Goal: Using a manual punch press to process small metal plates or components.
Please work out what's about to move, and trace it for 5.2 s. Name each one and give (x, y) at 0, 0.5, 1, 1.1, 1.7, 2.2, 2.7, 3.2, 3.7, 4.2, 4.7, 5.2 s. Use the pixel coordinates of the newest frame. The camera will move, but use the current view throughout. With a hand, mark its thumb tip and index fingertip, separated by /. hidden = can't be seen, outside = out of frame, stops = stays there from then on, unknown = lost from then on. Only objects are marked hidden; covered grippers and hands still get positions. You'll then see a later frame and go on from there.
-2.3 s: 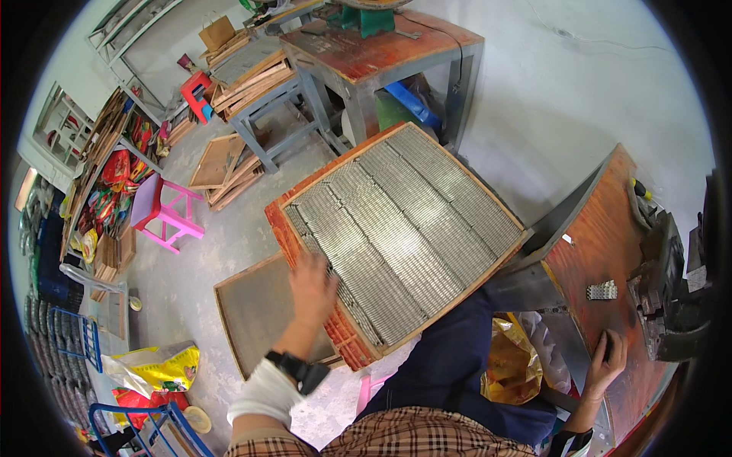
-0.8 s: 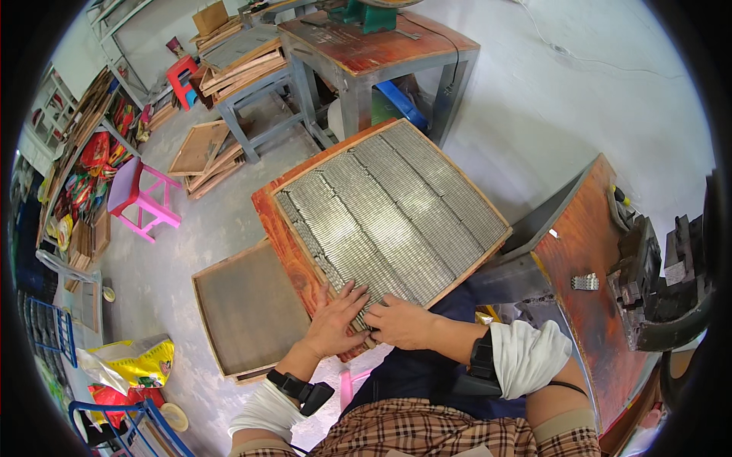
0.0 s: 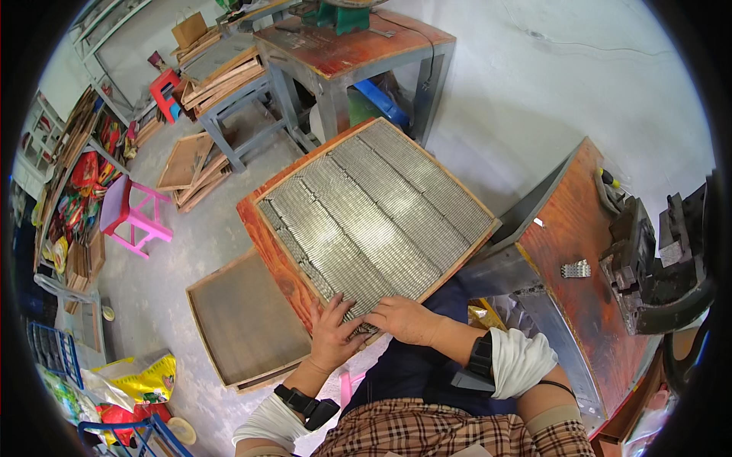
bundle of metal link strips: (575, 270) (575, 270) (575, 270) (575, 270) (564, 297) (573, 291) (576, 295) (579, 299) (576, 307) (578, 296) (573, 286) (573, 286)
small bunch of metal link strips: (361, 324) (358, 325) (375, 291) (459, 280) (577, 285) hidden hidden hidden hidden hidden hidden hidden
left hand: (367, 338)/(363, 318) (362, 339)/(363, 326) (367, 305)/(368, 289) (417, 286)/(421, 269) (565, 285)/(571, 274) (562, 292)/(575, 276) (565, 297)/(580, 281) (567, 303)/(581, 286) (562, 312)/(577, 293) (570, 301)/(581, 281) (371, 287)/(366, 272) (369, 324)/(367, 308)
right hand: (379, 328)/(367, 319) (376, 329)/(376, 324) (383, 297)/(384, 281) (460, 292)/(461, 273) (560, 318)/(572, 300) (573, 309)/(588, 288) (559, 363)/(567, 360) (422, 389)/(417, 387) (426, 385)/(422, 384) (541, 373)/(549, 357) (583, 299)/(589, 282) unknown

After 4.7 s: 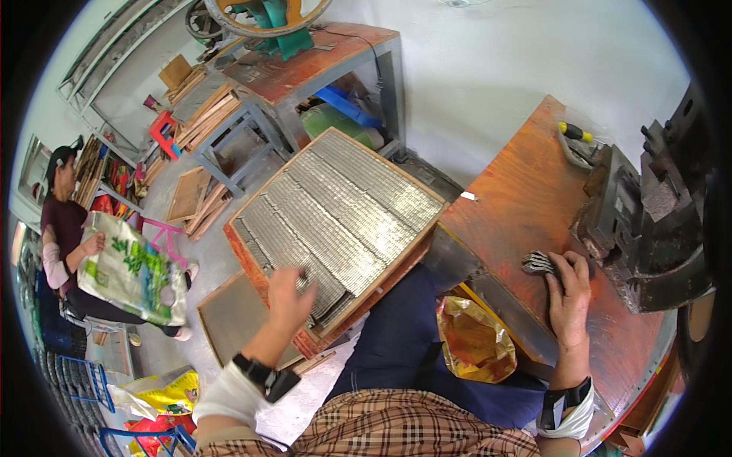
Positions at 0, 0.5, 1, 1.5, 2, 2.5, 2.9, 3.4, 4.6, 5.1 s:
left hand: (316, 284)/(307, 270) (330, 321)/(325, 306) (317, 331)/(329, 313) (328, 324)/(326, 307) (330, 319)/(326, 309) (324, 316)/(321, 311) (323, 319)/(317, 308) (320, 326)/(314, 315) (332, 323)/(322, 316) (333, 316)/(323, 312)

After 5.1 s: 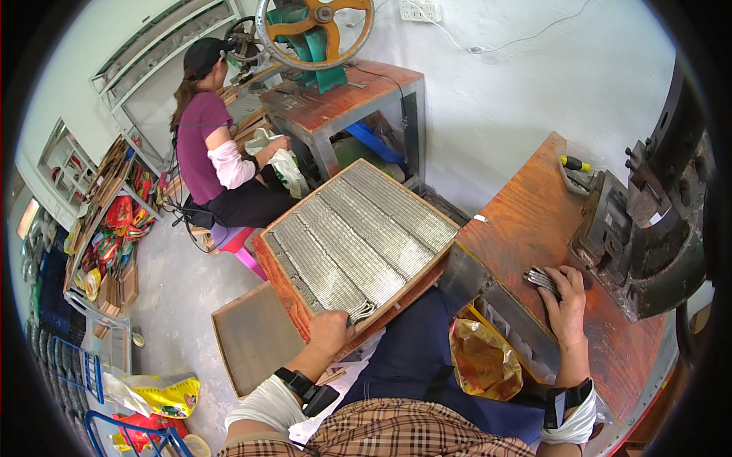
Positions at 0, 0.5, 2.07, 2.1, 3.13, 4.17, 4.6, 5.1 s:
small bunch of metal link strips: (360, 312) (364, 310) (540, 269) (541, 268) hidden hidden hidden hidden
left hand: (353, 327)/(344, 323) (352, 325)/(348, 321) (522, 281)/(530, 268) (522, 282)/(529, 268) (533, 298)/(548, 268) (533, 296)/(543, 266) (528, 294)/(541, 262) (522, 289)/(536, 261)
right hand: (544, 292)/(552, 271) (544, 292)/(551, 272) (535, 304)/(544, 286) (536, 304)/(545, 285) (527, 315)/(566, 279) (529, 312)/(566, 282) (539, 296)/(559, 263) (535, 297)/(548, 266)

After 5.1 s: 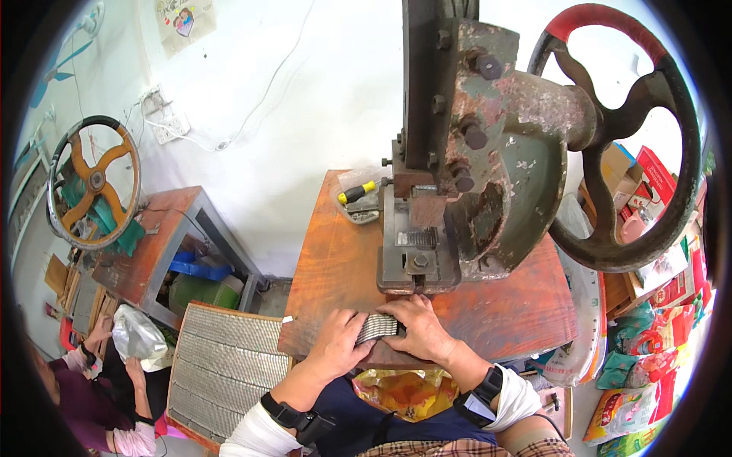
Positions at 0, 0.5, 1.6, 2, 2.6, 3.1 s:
bundle of metal link strips: (377, 328) (362, 254) (416, 239) (420, 240) (428, 239) (429, 235)
left hand: (370, 343)/(365, 314) (369, 267)/(355, 257) (398, 232)/(401, 209) (404, 234)/(404, 210) (405, 235)/(406, 210) (411, 236)/(412, 213)
right hand: (389, 339)/(380, 308) (406, 351)/(403, 328) (443, 226)/(432, 208) (423, 254)/(437, 216) (417, 254)/(437, 211) (431, 253)/(447, 215)

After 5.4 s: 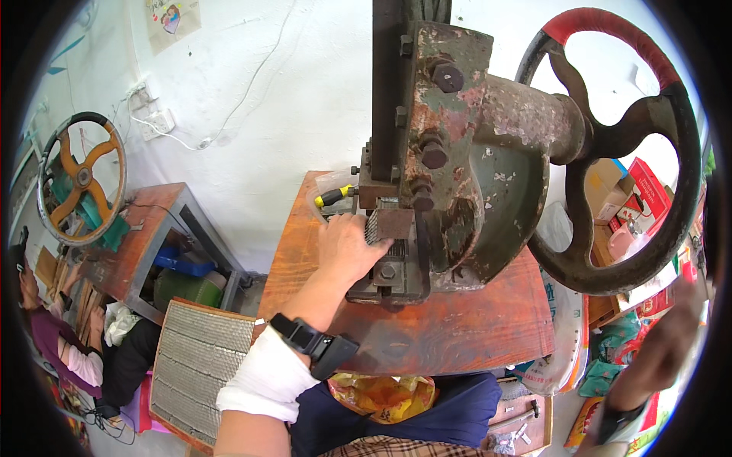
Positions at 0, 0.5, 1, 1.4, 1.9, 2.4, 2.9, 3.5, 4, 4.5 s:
bundle of metal link strips: (374, 228) (368, 334) (385, 335) (395, 332) (350, 382) (373, 399) (366, 398) hidden hidden hidden
left hand: (392, 244)/(369, 228) (365, 350)/(354, 322) (379, 354)/(369, 317) (396, 345)/(383, 320) (329, 356)/(361, 371) (371, 380)/(386, 398) (363, 378)/(381, 395) (362, 397)/(357, 390) (321, 441)/(315, 433) outside

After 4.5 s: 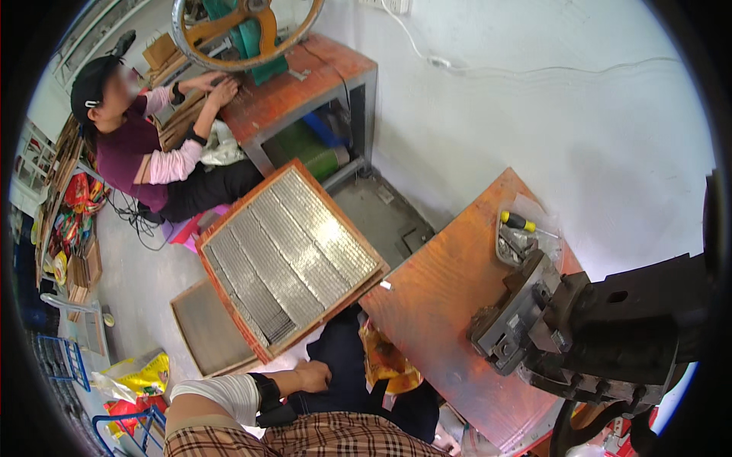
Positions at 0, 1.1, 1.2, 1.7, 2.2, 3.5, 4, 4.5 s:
yellow foil bag: (389, 359) (387, 383) (390, 385) (395, 367) (397, 355) (399, 357) (397, 358) (393, 360)
left hand: (320, 390)/(323, 386) (378, 350)/(378, 333) (370, 343)/(372, 333) (380, 332)/(380, 326) (287, 336)/(280, 323) (239, 239)/(225, 230) (286, 337)/(277, 309) (282, 335)/(277, 305)
right hand: (420, 436)/(427, 433) (420, 404)/(428, 396) (422, 421)/(428, 412) (422, 390)/(427, 383) (420, 377)/(429, 364) (402, 382)/(407, 373) (406, 382)/(410, 372) (404, 373)/(407, 363)

